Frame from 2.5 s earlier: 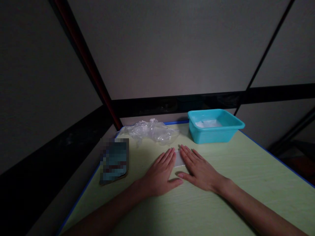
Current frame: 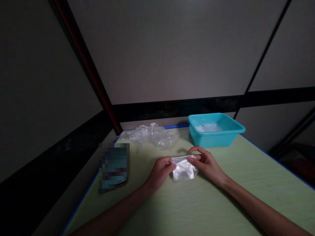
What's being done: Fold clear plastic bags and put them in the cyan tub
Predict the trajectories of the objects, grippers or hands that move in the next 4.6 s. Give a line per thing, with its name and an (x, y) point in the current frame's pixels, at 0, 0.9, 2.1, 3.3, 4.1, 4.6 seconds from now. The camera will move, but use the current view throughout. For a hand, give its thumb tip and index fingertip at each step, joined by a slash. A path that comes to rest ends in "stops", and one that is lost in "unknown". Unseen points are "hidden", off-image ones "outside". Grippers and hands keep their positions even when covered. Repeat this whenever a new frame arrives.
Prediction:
small folded clear plastic bag: (184, 168) (186, 162) (184, 176) (184, 167) (205, 121) (205, 130)
left hand: (179, 165)/(174, 169) (181, 167)/(178, 172) (179, 165)/(174, 173) (175, 159)/(171, 167) (186, 135)/(186, 140) (188, 136)/(188, 140)
right hand: (190, 159)/(189, 155) (189, 160)/(186, 155) (186, 174)/(181, 169) (188, 166)/(184, 161) (211, 120)/(209, 117) (203, 127)/(199, 123)

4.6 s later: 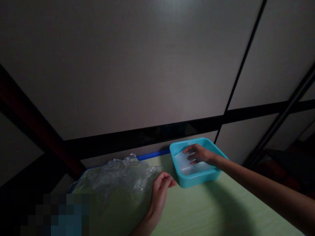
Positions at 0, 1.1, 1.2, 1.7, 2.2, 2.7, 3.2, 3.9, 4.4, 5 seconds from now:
large clear plastic bag: (140, 177) (140, 177) (140, 177) (140, 177) (140, 177) (140, 177) (134, 172) (158, 204) (169, 218) outside
left hand: (172, 177)/(172, 182) (176, 181)/(175, 188) (176, 181)/(175, 188) (177, 183)/(176, 188) (177, 183)/(177, 187) (154, 215)/(153, 221) (138, 231)/(137, 235) (138, 217)/(137, 198) (139, 231)/(145, 214) unknown
right hand: (188, 159)/(184, 154) (192, 163)/(187, 163) (191, 166)/(186, 166) (190, 172)/(182, 167) (197, 161)/(187, 158) (168, 189)/(164, 192) (129, 150)/(131, 152) (176, 218)/(176, 217) (189, 208)/(180, 207) outside/(179, 205)

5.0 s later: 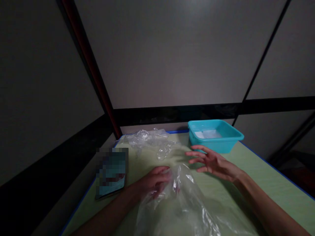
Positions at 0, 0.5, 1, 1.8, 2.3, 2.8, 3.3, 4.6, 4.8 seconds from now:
large clear plastic bag: (184, 180) (183, 196) (186, 202) (190, 199) (196, 202) (196, 199) (198, 198) (195, 190) (194, 187)
right hand: (217, 164)/(194, 151) (205, 186)/(191, 159) (190, 187)/(180, 162) (187, 171)/(182, 159) (186, 176)/(177, 168) (190, 174)/(188, 159) (190, 169)/(185, 155) (192, 164)/(187, 152) (192, 164)/(188, 152)

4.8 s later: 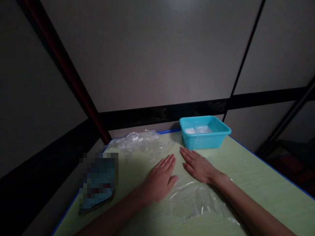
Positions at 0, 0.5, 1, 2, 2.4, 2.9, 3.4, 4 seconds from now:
large clear plastic bag: (187, 187) (186, 184) (186, 184) (188, 185) (188, 184) (187, 181) stops
left hand: (176, 178)/(176, 160) (173, 185)/(171, 162) (172, 180)/(170, 161) (181, 194)/(181, 169) (178, 197)/(176, 167) (178, 192)/(175, 165) (177, 192)/(174, 165) (176, 184)/(175, 163)
right hand: (184, 164)/(181, 151) (186, 162)/(182, 150) (190, 175)/(188, 177) (189, 177)/(185, 157) (195, 172)/(190, 155) (199, 204)/(185, 186) outside/(180, 199) (208, 201)/(208, 208)

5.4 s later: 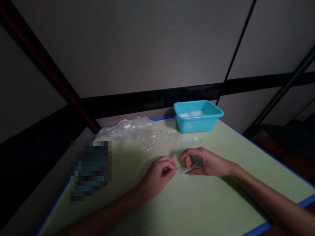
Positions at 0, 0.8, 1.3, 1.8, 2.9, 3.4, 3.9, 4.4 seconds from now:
large clear plastic bag: (179, 160) (179, 160) (181, 161) (181, 161) (183, 163) (187, 169) stops
left hand: (175, 171)/(174, 178) (175, 172)/(174, 177) (176, 170)/(175, 176) (175, 170)/(175, 176) (175, 180)/(176, 179) (181, 200)/(186, 187) (192, 225)/(202, 187) (169, 217)/(185, 182)
right hand: (190, 175)/(182, 163) (187, 165)/(180, 157) (183, 173)/(175, 163) (185, 164)/(178, 154) (187, 151)/(182, 147) (211, 194)/(209, 196) (227, 204)/(227, 204) (224, 206)/(226, 205)

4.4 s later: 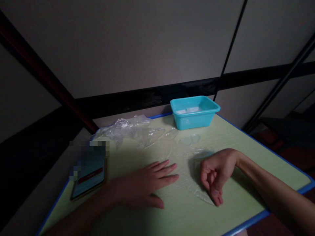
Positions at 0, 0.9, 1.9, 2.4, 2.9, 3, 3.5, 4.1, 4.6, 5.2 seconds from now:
large clear plastic bag: (185, 165) (183, 169) (184, 169) (183, 167) (183, 166) (182, 164) (179, 151) (177, 167) (183, 180) (184, 173)
left hand: (166, 212)/(182, 178) (173, 180)/(178, 157) (166, 165)/(160, 147) (150, 146)/(152, 147) (150, 142)/(150, 144) (151, 140)/(150, 143) (152, 135)/(149, 138) (143, 180)/(146, 180) (169, 171)/(174, 160) (172, 176)/(176, 153)
right hand: (219, 198)/(222, 197) (208, 182)/(194, 181) (184, 148)/(178, 137) (196, 145)/(198, 144) (200, 142)/(204, 144) (200, 140)/(203, 142) (201, 126)/(204, 129) (241, 182)/(222, 177) (186, 151)/(182, 144) (193, 137)/(189, 131)

